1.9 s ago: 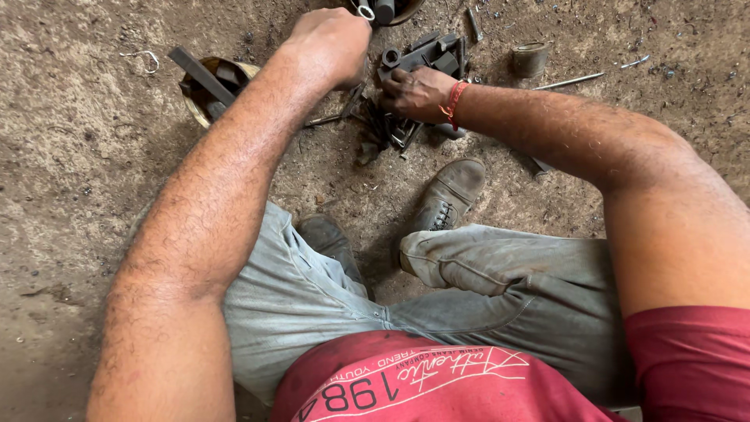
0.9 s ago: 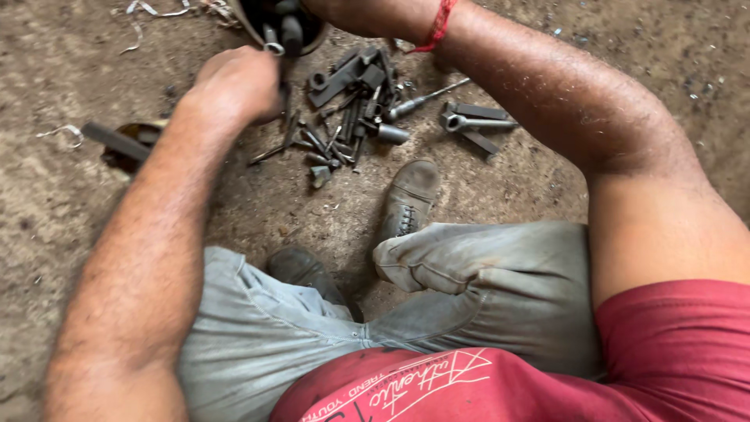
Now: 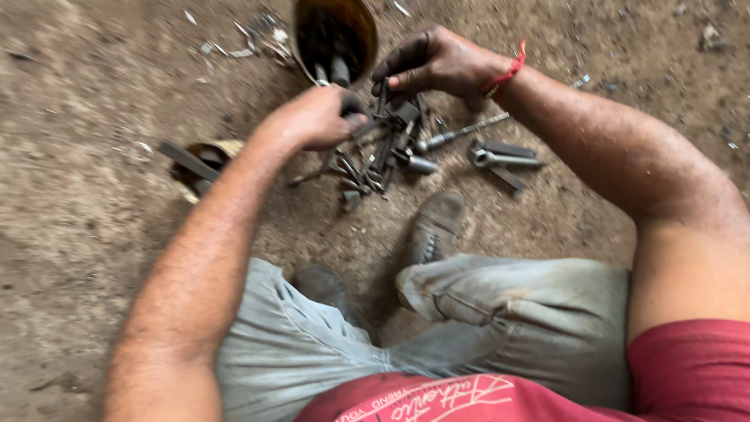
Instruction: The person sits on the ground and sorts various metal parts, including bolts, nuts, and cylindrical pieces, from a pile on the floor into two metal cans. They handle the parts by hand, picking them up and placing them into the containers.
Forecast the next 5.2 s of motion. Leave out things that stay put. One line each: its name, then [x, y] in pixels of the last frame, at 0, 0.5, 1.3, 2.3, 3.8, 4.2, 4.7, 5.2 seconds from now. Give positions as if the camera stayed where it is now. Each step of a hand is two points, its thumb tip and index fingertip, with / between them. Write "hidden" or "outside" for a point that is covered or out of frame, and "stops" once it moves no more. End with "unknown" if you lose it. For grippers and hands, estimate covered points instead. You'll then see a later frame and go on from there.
handful of dark bolts: hidden [354, 104] [362, 89] [355, 120] [391, 112] [385, 106] [375, 112] [370, 99]
flat dark metal bar: [373, 114] [373, 114] [373, 114] [373, 114] [464, 23] [407, 83] [406, 96] [392, 109]
thin dark metal pin: [382, 96] [374, 73] hidden hidden hidden hidden hidden hidden
left hand: [362, 123]/[359, 111] [366, 88]/[366, 91] [366, 96]/[371, 90] [383, 104]/[381, 100] [394, 105]/[396, 104] [394, 94]/[393, 94] [376, 68]/[386, 84] [371, 57]/[380, 75]
right hand: [395, 85]/[380, 78] [384, 58]/[376, 55] [434, 98]/[429, 94] [412, 152]/[409, 132] [462, 37]/[465, 37] [424, 81]/[426, 80] [432, 89]/[432, 85] [439, 156]/[416, 142]

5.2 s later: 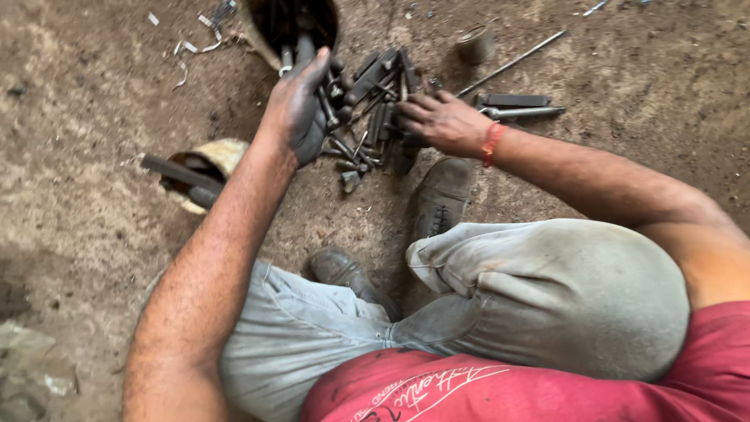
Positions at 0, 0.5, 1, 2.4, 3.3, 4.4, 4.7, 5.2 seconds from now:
handful of dark bolts: [332, 96] [321, 96] [316, 98] [252, 80] [269, 73] hidden hidden hidden
slim brownish metal rod: hidden hidden hidden [412, 103] [413, 110] [349, 59] [324, 38] [324, 38]
left hand: [321, 50]/[337, 67] [309, 44]/[327, 63] [303, 49]/[318, 66] [245, 33]/[248, 56] [281, 67]/[266, 74] [286, 82]/[273, 96] [280, 80]/[255, 97] [332, 122]/[314, 124]
right hand: [431, 132]/[405, 120] [428, 139]/[404, 127] [407, 190]/[387, 181] [424, 101]/[421, 93] [418, 110]/[413, 102] [316, 52]/[312, 43] [356, 55]/[355, 51] [371, 79]/[369, 67]

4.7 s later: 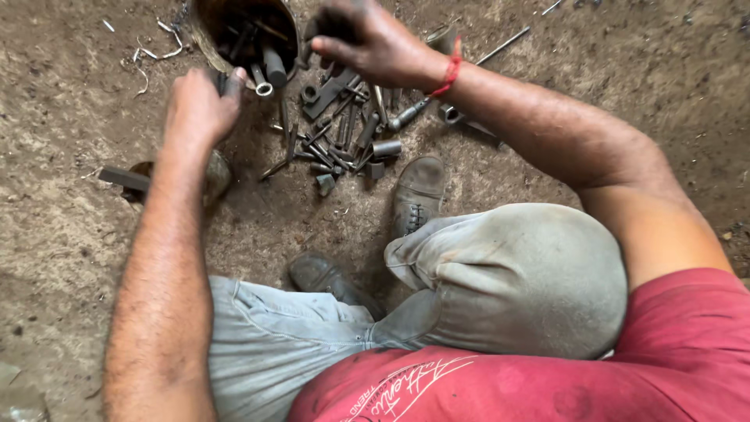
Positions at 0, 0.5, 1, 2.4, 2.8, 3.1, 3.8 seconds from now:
handful of dark bolts: hidden hidden [309, 112] hidden hidden hidden [274, 146]
dark hollow metal fitting: [375, 170] [375, 170] [387, 168] [286, 93] [330, 127] stops
dark cylindrical metal piece: [368, 130] [368, 130] [368, 130] [368, 130] [371, 141] [373, 147] [236, 34]
left hand: [244, 78]/[220, 97] [297, 118]/[280, 122] [310, 70]/[332, 97] [268, 118]/[252, 116] [273, 127]/[260, 116] [298, 125]/[286, 133] [295, 119]/[281, 130]
right hand: [316, 48]/[315, 45] [333, 73]/[330, 61] [409, 169]/[393, 167] [348, 97]/[339, 75] [392, 142]/[376, 132] [382, 137]/[379, 120] [358, 105]/[354, 94]

